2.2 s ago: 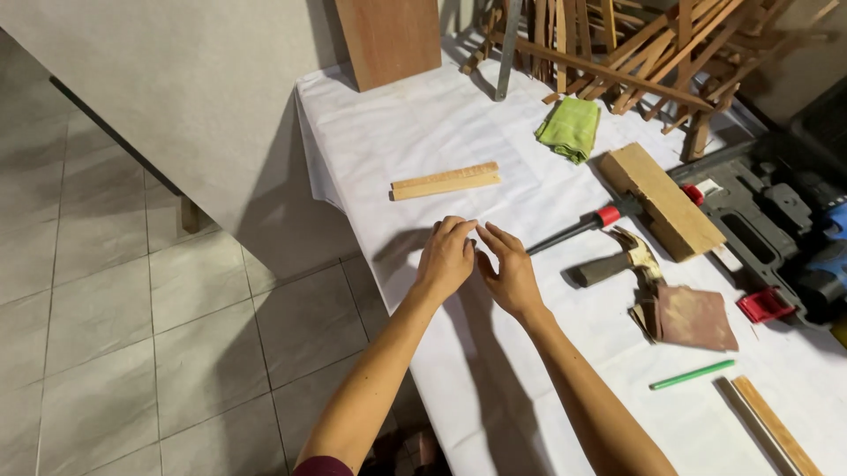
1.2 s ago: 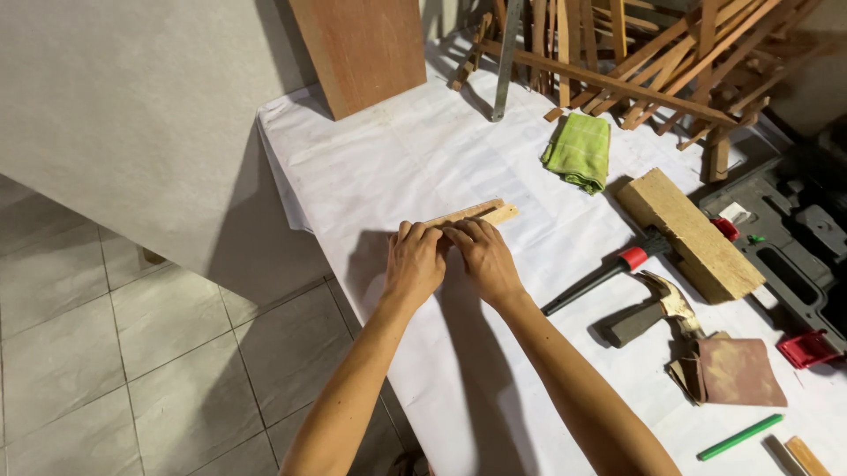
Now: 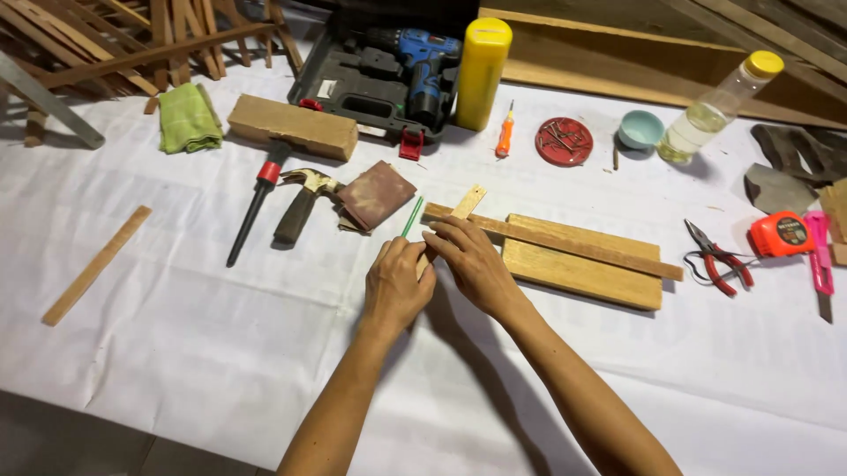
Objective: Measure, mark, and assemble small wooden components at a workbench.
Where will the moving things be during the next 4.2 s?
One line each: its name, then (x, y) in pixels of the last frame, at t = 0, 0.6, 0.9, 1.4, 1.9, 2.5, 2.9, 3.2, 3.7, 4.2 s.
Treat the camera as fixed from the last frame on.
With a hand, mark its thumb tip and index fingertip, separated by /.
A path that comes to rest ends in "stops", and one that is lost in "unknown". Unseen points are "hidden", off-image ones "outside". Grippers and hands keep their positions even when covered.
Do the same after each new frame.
short pale wooden slat with holes: (442, 235) (568, 284) (580, 299) (582, 299) (567, 310) (556, 307) stops
left hand: (429, 265)/(422, 246) (555, 307)/(544, 288) (574, 327)/(560, 306) (596, 309)/(572, 278) (587, 262)/(568, 242) (577, 256)/(559, 238) (580, 255)/(563, 240) stops
right hand: (446, 255)/(426, 233) (568, 302)/(556, 277) (589, 324)/(569, 294) (600, 306)/(601, 275) (611, 263)/(610, 244) (608, 256)/(606, 237) (606, 258)/(602, 238) (608, 259)/(604, 238) (611, 258)/(605, 237) (605, 259)/(592, 242)

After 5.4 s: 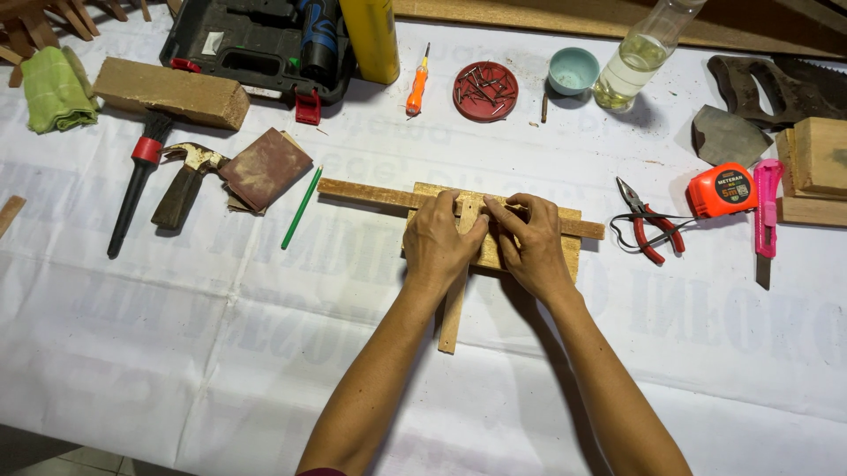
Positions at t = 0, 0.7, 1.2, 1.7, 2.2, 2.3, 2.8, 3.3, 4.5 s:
left hand: (480, 219)/(454, 196) (473, 148)/(468, 141) (458, 86)/(459, 77) (450, 93)/(455, 90) (448, 95)/(456, 94) (447, 92)/(453, 90) (457, 89)/(458, 84) (469, 87)/(463, 82) (465, 206)/(479, 190)
right hand: (501, 233)/(485, 202) (490, 167)/(476, 136) (488, 104)/(473, 74) (491, 113)/(471, 98) (504, 116)/(482, 101) (504, 117)/(485, 100) (505, 116)/(487, 99) (503, 108)/(490, 88) (487, 224)/(487, 198)

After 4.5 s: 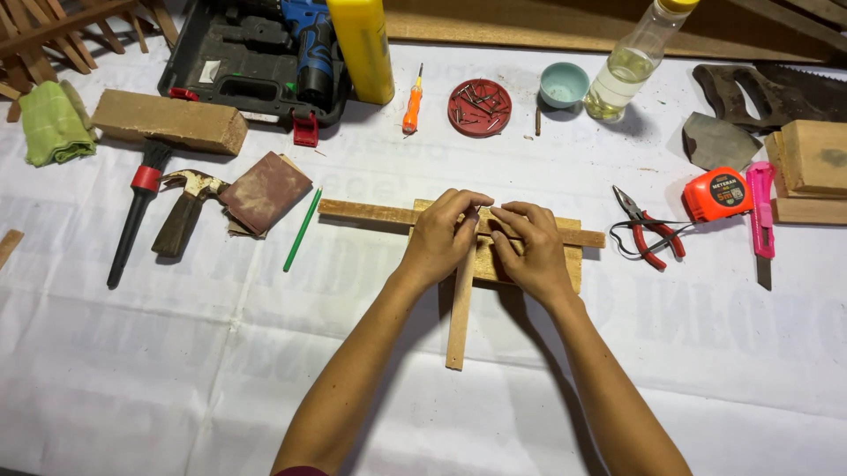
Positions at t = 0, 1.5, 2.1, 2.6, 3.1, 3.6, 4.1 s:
claw hammer: (184, 208) (184, 208) (184, 208) (184, 208) (184, 208) (184, 217) (162, 199)
small metal nail: (478, 210) (484, 215) (451, 246) (448, 251) (217, 217) (168, 216) (222, 196)
left hand: (474, 218)/(487, 201) (481, 221)/(493, 208) (447, 235)/(449, 224) (444, 252)/(447, 241) (216, 221)/(216, 210) (187, 219)/(169, 202) (170, 200)/(151, 196)
right hand: (496, 234)/(494, 209) (494, 237)/(490, 219) (456, 248)/(455, 229) (456, 257)/(454, 247) (239, 236)/(224, 214) (179, 221)/(171, 211) (230, 201)/(223, 193)

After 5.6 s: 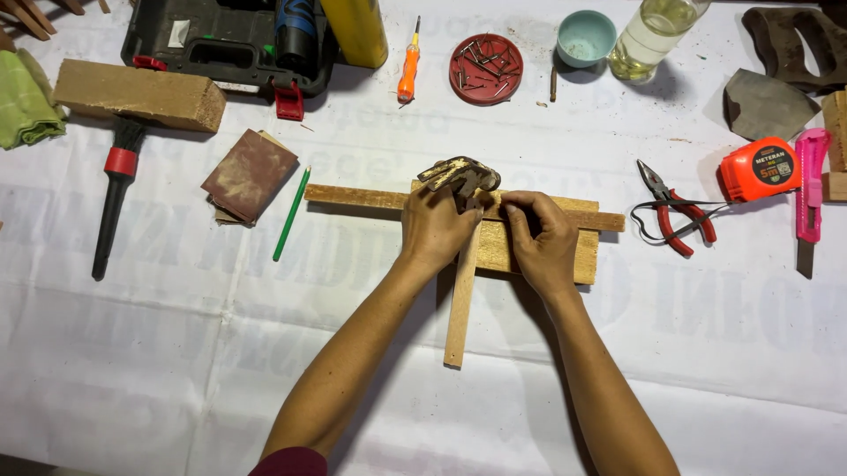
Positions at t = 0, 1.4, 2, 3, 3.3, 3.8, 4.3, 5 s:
claw hammer: (453, 193) (462, 192) (464, 190) (466, 196) (471, 192) (471, 196) (472, 193) (470, 205)
small metal nail: (500, 201) (481, 206) (482, 207) hidden hidden hidden hidden hidden
left hand: (480, 207)/(478, 194) (480, 218)/(467, 205) (478, 217)/(464, 210) (478, 213)/(467, 208) (479, 205)/(466, 191) (471, 215)/(465, 212) (475, 196)/(470, 193) (471, 217)/(464, 214)
right hand: (510, 207)/(506, 202) (488, 209)/(488, 203) (489, 210)/(489, 203) (489, 209)/(505, 191) (491, 211)/(506, 193) (491, 214)/(505, 196) (492, 218)/(505, 198) (490, 217)/(495, 199)

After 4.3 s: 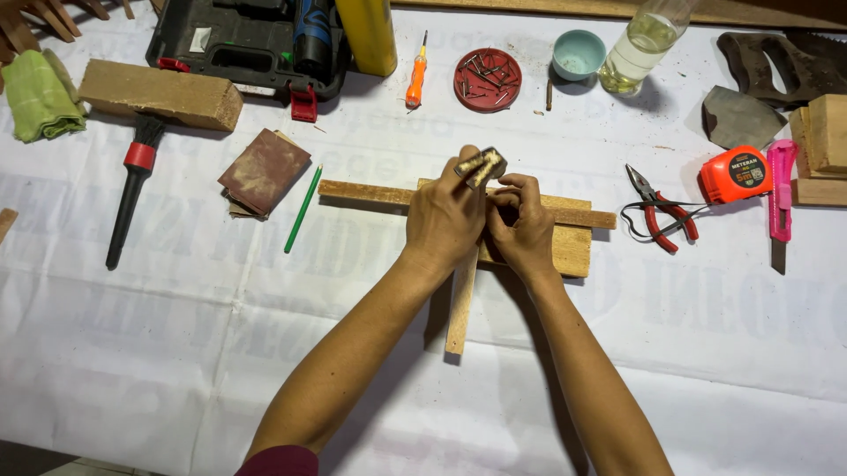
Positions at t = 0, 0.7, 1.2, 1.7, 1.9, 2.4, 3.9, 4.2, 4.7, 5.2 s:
claw hammer: (472, 180) (469, 193) (463, 188) (478, 187) (476, 186) (480, 196) (448, 217) stops
left hand: (477, 176)/(472, 174) (472, 200)/(465, 197) (477, 202)/(469, 192) (481, 179)/(473, 177) (479, 192)/(470, 179) (477, 197)/(471, 192) (477, 244)/(458, 222) (478, 241)/(462, 225) stops
right hand: (491, 201)/(504, 181) (490, 200)/(494, 183) (488, 201)/(490, 197) stops

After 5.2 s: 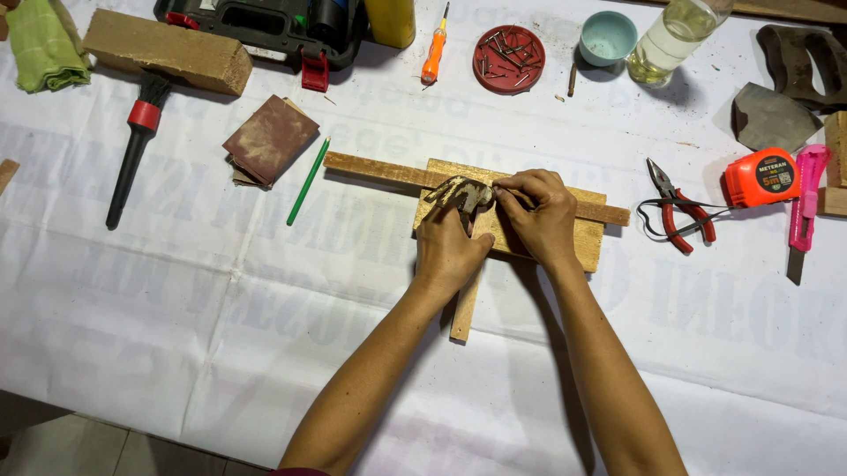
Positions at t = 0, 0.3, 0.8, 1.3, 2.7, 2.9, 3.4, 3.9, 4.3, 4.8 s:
claw hammer: (459, 204) (456, 195) (495, 167) (507, 183) (500, 185) (508, 184) (455, 192) (458, 205) (453, 205) (497, 189)
left hand: (489, 236)/(472, 217) (474, 209)/(471, 218) (512, 179)/(496, 157) (511, 182)/(504, 154) (503, 190)/(491, 181) (516, 180)/(512, 151) (503, 228)/(468, 187) (490, 233)/(466, 194) (484, 230)/(467, 230) (505, 199)/(497, 165)
right hand: (498, 192)/(499, 185) (495, 191)/(501, 189) (500, 191)/(506, 192) (508, 187)/(507, 192) (507, 191)/(508, 191) (505, 191)/(509, 190) (503, 208)/(500, 186) (499, 204)/(501, 183) (503, 202)/(504, 187) (505, 199)/(508, 199)

